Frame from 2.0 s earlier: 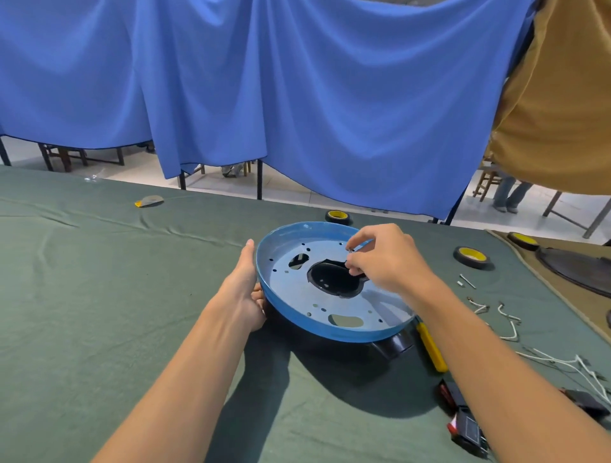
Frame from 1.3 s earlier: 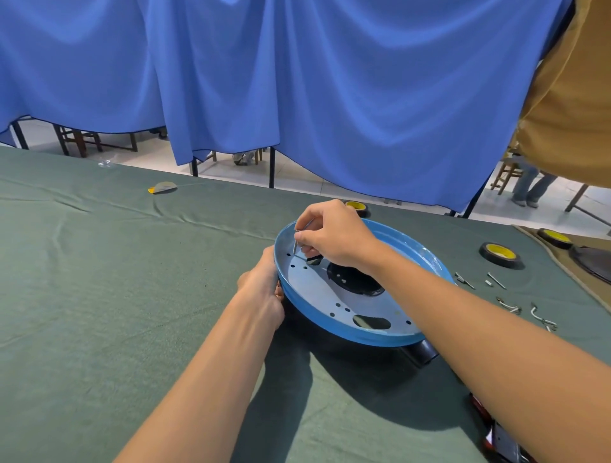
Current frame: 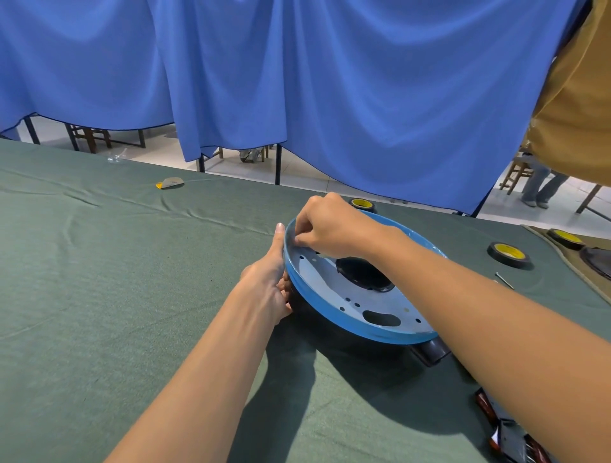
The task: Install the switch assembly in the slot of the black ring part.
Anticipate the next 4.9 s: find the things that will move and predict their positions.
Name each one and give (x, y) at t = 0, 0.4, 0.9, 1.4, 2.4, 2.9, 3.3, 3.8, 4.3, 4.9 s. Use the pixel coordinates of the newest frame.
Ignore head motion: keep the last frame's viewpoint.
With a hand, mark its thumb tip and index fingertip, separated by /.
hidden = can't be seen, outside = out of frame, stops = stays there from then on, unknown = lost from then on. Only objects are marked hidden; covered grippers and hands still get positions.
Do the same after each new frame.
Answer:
blue round pan with black ring base: (365, 283) (363, 281) (364, 282) (367, 282) (371, 282) (367, 295) (372, 298) (387, 311) (392, 319) (391, 319)
yellow-handled screwdriver: hidden hidden hidden hidden (487, 366) (514, 250) (396, 215) (356, 209) (348, 220) (336, 231)
long silver screw: hidden (294, 246) hidden hidden (297, 254) (297, 256) (300, 256) (309, 268) (312, 280) (313, 280)
left hand: (289, 218)/(302, 261) (291, 226)/(301, 262) (285, 253)/(294, 267) (285, 250)/(298, 266) (311, 252)/(300, 269) (310, 243)/(302, 261) (300, 231)/(306, 269) (311, 236)/(310, 283) (313, 242)/(306, 287) (298, 246)/(321, 255)
right hand: (291, 235)/(294, 241) (302, 243)/(289, 246) (292, 246)/(292, 250) (285, 239)/(299, 249) (442, 332)/(453, 309) (477, 233)/(485, 222) (369, 200)/(396, 177) (338, 188)/(351, 163) (327, 201)/(333, 172) (316, 213)/(319, 183)

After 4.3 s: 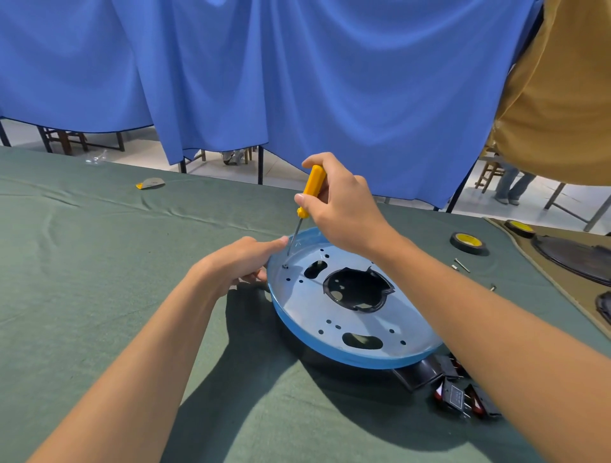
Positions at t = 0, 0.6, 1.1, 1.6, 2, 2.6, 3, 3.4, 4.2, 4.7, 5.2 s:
yellow-handled screwdriver: (305, 205) (298, 215) (293, 214) (291, 223) (288, 222) (289, 221) (292, 221) (293, 222) (293, 221) (291, 223) (295, 225)
left hand: (286, 232)/(280, 274) (272, 236)/(292, 243) (299, 246)/(293, 247) (296, 245)/(298, 246) (295, 242)/(294, 238) (297, 244)/(297, 246) (297, 244)/(295, 243) (301, 239)/(293, 240) (298, 241)/(298, 246) (301, 241)/(297, 248) (299, 241)/(297, 240)
right hand: (294, 193)/(299, 167) (285, 204)/(287, 177) (277, 202)/(302, 195) (276, 200)/(290, 196) (274, 206)/(277, 196) (284, 205)/(280, 195) (272, 202)/(294, 199) (284, 189)/(305, 187) (286, 199)/(291, 197) (282, 197)/(295, 193) (281, 197)/(303, 198)

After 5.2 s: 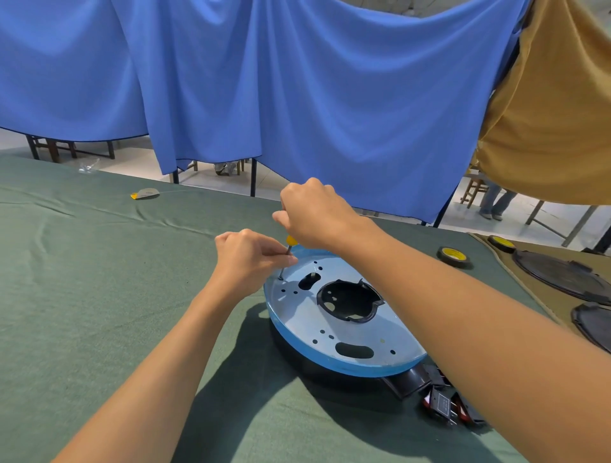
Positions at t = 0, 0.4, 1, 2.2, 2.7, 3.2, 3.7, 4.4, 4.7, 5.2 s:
right hand: (279, 212)/(299, 213) (287, 212)/(291, 208) (270, 213)/(289, 210) (271, 213)/(281, 206) (271, 206)/(289, 205) (274, 206)/(299, 207) (273, 207)/(301, 211) (268, 215)/(280, 208) (270, 213)/(289, 210) (272, 216)/(295, 216)

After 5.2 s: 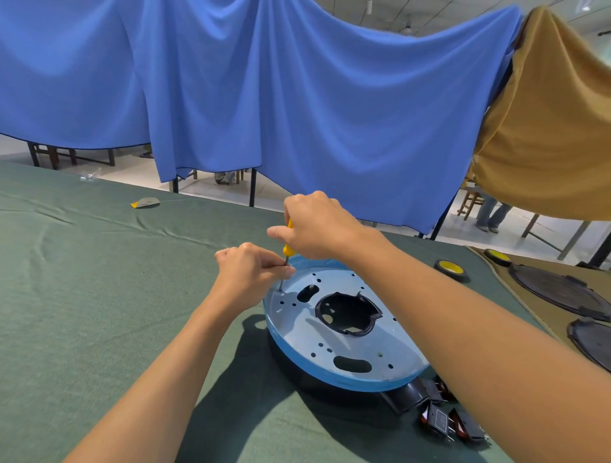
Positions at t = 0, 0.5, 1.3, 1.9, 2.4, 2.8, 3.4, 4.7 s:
right hand: (272, 228)/(294, 229) (271, 228)/(289, 225) (285, 225)/(302, 226) (289, 230)/(292, 230) (288, 239)/(287, 236) (294, 225)/(302, 240) (286, 234)/(292, 239) (283, 247)/(289, 244)

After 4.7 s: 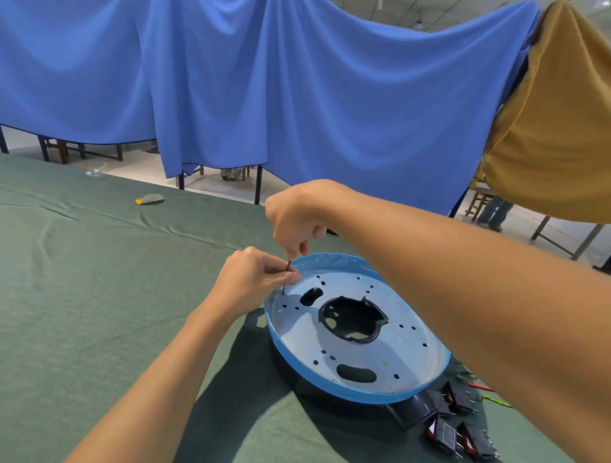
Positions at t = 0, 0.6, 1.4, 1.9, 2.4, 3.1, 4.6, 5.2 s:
blue round pan with black ring base: (353, 327) (353, 327) (353, 327) (353, 327) (353, 327) (353, 327) (350, 245) (330, 246)
yellow-handled screwdriver: (290, 259) (293, 261) (291, 261) (294, 251) (296, 257) (294, 270) (436, 252) (432, 282)
left hand: (299, 276)/(300, 276) (299, 276)/(297, 277) (298, 275)/(297, 278) (297, 276)/(299, 275) (273, 263)/(284, 262) (276, 289)/(285, 301) (280, 202)/(273, 195) (300, 257)/(317, 254)
right hand: (287, 248)/(293, 245) (292, 257)/(305, 248) (290, 249)/(300, 243) (284, 248)/(296, 250) (297, 262)/(303, 259) (299, 251)/(303, 255) (436, 251)/(434, 248) (433, 277)/(427, 280)

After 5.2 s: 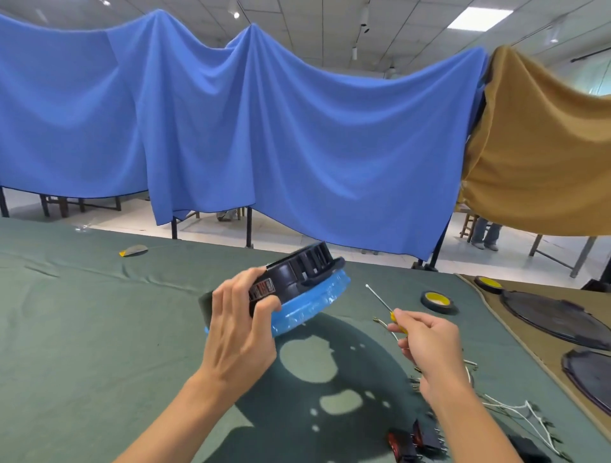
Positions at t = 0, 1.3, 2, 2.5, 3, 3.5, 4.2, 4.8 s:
blue round pan with black ring base: (277, 291) (275, 336) (279, 327) (279, 328) (281, 332) stops
yellow-handled screwdriver: (393, 316) (360, 335) (370, 384) (368, 377) stops
small silver nut: hidden (402, 328) (402, 328) (402, 328) (405, 329) (385, 324) (348, 316) (340, 321)
left hand: (255, 303)/(271, 298) (325, 335)/(312, 345) (318, 327)/(303, 332) (321, 330)/(318, 332) (328, 332)/(321, 332) (326, 335)/(323, 333) (332, 340)/(326, 340) (332, 338)/(326, 336)
right hand: (396, 310)/(390, 314) (362, 326)/(358, 337) (358, 354)/(367, 358) (405, 325)/(391, 310) (412, 333)/(406, 328) (408, 336)/(397, 331) (347, 305)/(339, 301) (346, 307)/(336, 291)

